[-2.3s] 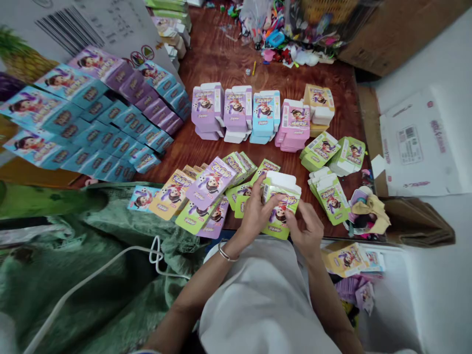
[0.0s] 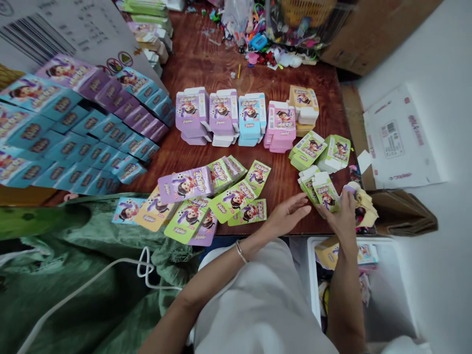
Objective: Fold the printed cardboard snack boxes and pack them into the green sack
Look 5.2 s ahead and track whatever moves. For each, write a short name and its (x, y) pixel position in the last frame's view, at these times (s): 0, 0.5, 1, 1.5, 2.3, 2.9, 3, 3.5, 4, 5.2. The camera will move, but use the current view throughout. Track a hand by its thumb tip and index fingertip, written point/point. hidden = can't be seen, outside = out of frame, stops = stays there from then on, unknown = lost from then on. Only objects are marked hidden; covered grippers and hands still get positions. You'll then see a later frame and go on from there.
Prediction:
green snack box: (327, 196) (296, 200) (280, 210) (271, 217) (271, 194) (258, 194) (248, 186) (248, 189) (248, 189) hidden
green snack box: hidden (325, 194) (325, 194) (325, 194) (325, 194) (325, 194) (324, 191) (329, 191) (268, 226) (270, 202)
left hand: (309, 207)/(309, 194) (301, 200)/(310, 191) (281, 200)/(282, 201) (266, 190)/(263, 190) (270, 202)/(267, 177) (256, 204)/(265, 181) (256, 208)/(262, 186) (300, 219)/(285, 180) (269, 211)/(281, 213) (275, 212)/(271, 184)
right hand: (315, 203)/(340, 187) (288, 224)/(296, 195) (290, 204)/(288, 191) (279, 206)/(285, 184) (280, 188)/(281, 182) (280, 201)/(273, 194) (299, 195)/(303, 182) (313, 204)/(338, 186) (277, 213)/(283, 190) (283, 200)/(282, 197)

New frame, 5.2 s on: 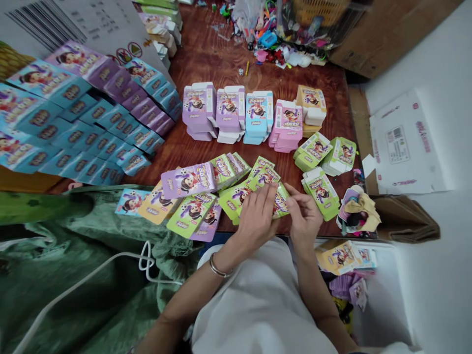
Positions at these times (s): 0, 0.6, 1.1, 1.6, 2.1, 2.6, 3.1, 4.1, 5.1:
green snack box: (276, 201) (267, 199) (244, 197) (239, 190) (239, 190) (239, 190) (239, 190) hidden hidden
green snack box: (323, 195) (323, 195) (327, 192) (290, 198) (283, 216) (274, 230) (273, 198) (242, 191) (233, 191)
green snack box: hidden hidden hidden (324, 195) (324, 195) (324, 195) (324, 195) (324, 192) (280, 183)
left hand: (279, 212)/(276, 183) (262, 207)/(275, 188) (256, 208)/(258, 187) (301, 219)/(300, 184) (281, 206)/(286, 208) (271, 200)/(270, 196) (277, 209)/(271, 178) (251, 204)/(261, 188) (286, 199)/(278, 184)
right hand: (288, 200)/(287, 196) (299, 203)/(294, 202) (320, 201)/(342, 189) unknown

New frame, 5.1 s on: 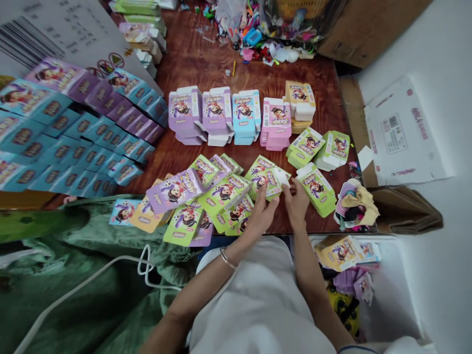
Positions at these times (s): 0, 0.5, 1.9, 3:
green snack box: (271, 183) (282, 236) (258, 218) (264, 198)
left hand: (277, 199)/(269, 184) (272, 223)/(306, 220) (247, 192)/(253, 191) (268, 209)/(265, 179)
right hand: (285, 185)/(291, 180) (309, 198)/(306, 197) (264, 201)/(265, 194) (278, 203)/(275, 189)

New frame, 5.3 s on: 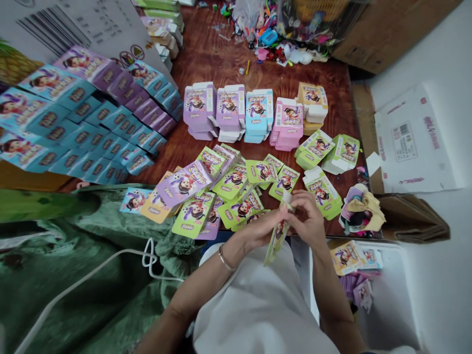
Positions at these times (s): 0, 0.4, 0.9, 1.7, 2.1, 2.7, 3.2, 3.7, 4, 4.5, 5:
green snack box: (279, 231) (288, 213) (284, 221) (287, 203) (291, 200) (283, 182) (286, 187) hidden hidden hidden hidden
green snack box: (323, 193) (323, 193) (323, 193) (323, 193) (323, 193) (322, 190) (305, 211) (295, 208) (291, 213) (299, 200) (288, 201)
left hand: (284, 202)/(294, 222) (296, 198)/(288, 186) (280, 191)/(284, 195) (292, 212)/(285, 186) (292, 209)/(292, 183) (302, 208)/(294, 179) (314, 208)/(319, 194) (296, 200)/(296, 191) (291, 199)/(290, 181) (296, 217)/(290, 182) (282, 214)/(285, 185)
right hand: (282, 215)/(288, 210) (301, 204)/(304, 190) (297, 199)/(292, 210) (299, 192)/(299, 187) (297, 209)/(300, 192) (317, 200)/(330, 187) (303, 224)/(308, 205) (302, 213)/(305, 198) (300, 210)/(312, 191) (309, 205)/(328, 191) (303, 196)/(301, 189)

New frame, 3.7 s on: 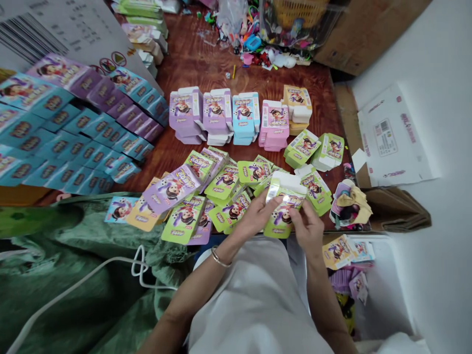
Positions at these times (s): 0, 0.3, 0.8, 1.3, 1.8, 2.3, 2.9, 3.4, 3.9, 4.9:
green snack box: (284, 206) (281, 211) (288, 199) (278, 200) (274, 202) (267, 182) (273, 187) stops
bunch of purple and green snack boxes: (181, 186) (181, 186) (181, 186) (181, 186) (181, 186) (181, 186) (186, 186) (181, 181) (179, 176) outside
left hand: (284, 198)/(285, 190) (279, 198)/(279, 181) (286, 215)/(278, 181) (272, 213)/(274, 184) (275, 212)/(269, 182) (178, 178)/(156, 138) (182, 180)/(193, 151) (183, 169)/(205, 149) (178, 163)/(199, 144) outside
right hand: (292, 211)/(294, 196) (289, 208)/(300, 189) (297, 203)/(315, 188) (291, 194)/(289, 187) (277, 209)/(282, 191) (236, 184)/(249, 163) (227, 214)/(249, 188) (193, 196)/(216, 171) (209, 183)/(233, 159) (10, 302)/(17, 240)

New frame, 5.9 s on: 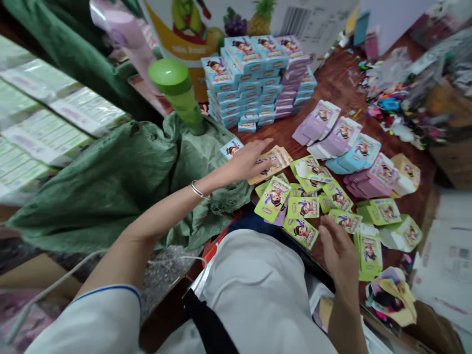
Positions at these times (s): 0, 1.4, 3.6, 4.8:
stack of orange snack boxes: (271, 163) (277, 166) (188, 196) (188, 196)
left hand: (276, 162)/(273, 141) (274, 188)/(283, 156) (239, 211)/(248, 216) (372, 201)/(357, 175)
right hand: (321, 231)/(321, 219) (282, 145)/(285, 146) (267, 227)/(254, 221) (351, 233)/(372, 232)

